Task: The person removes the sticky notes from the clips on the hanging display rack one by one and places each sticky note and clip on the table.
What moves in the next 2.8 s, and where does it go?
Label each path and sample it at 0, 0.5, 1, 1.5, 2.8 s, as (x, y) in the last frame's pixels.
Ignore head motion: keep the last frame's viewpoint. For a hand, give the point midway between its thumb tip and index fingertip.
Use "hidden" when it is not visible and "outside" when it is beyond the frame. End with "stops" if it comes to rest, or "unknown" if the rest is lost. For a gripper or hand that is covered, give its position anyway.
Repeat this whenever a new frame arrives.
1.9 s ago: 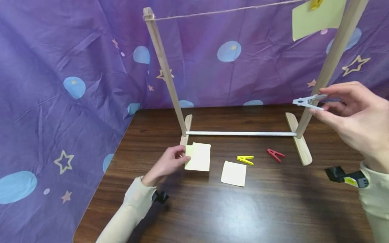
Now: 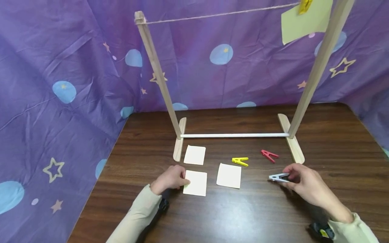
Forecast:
light blue clothespin: (279, 178) (277, 181) (274, 183) stops
yellow clothespin: (305, 5) (305, 5) (305, 5) (305, 5) outside
left hand: (192, 180) (192, 180) (192, 181) (189, 181) (254, 64)
right hand: (286, 176) (285, 181) (282, 183) (302, 147) outside

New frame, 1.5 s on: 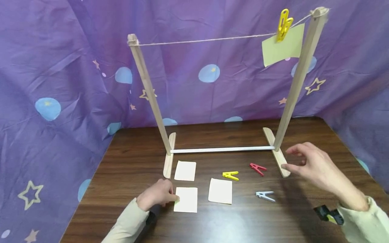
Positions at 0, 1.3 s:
left hand: (181, 197) (240, 82)
right hand: (288, 158) (283, 20)

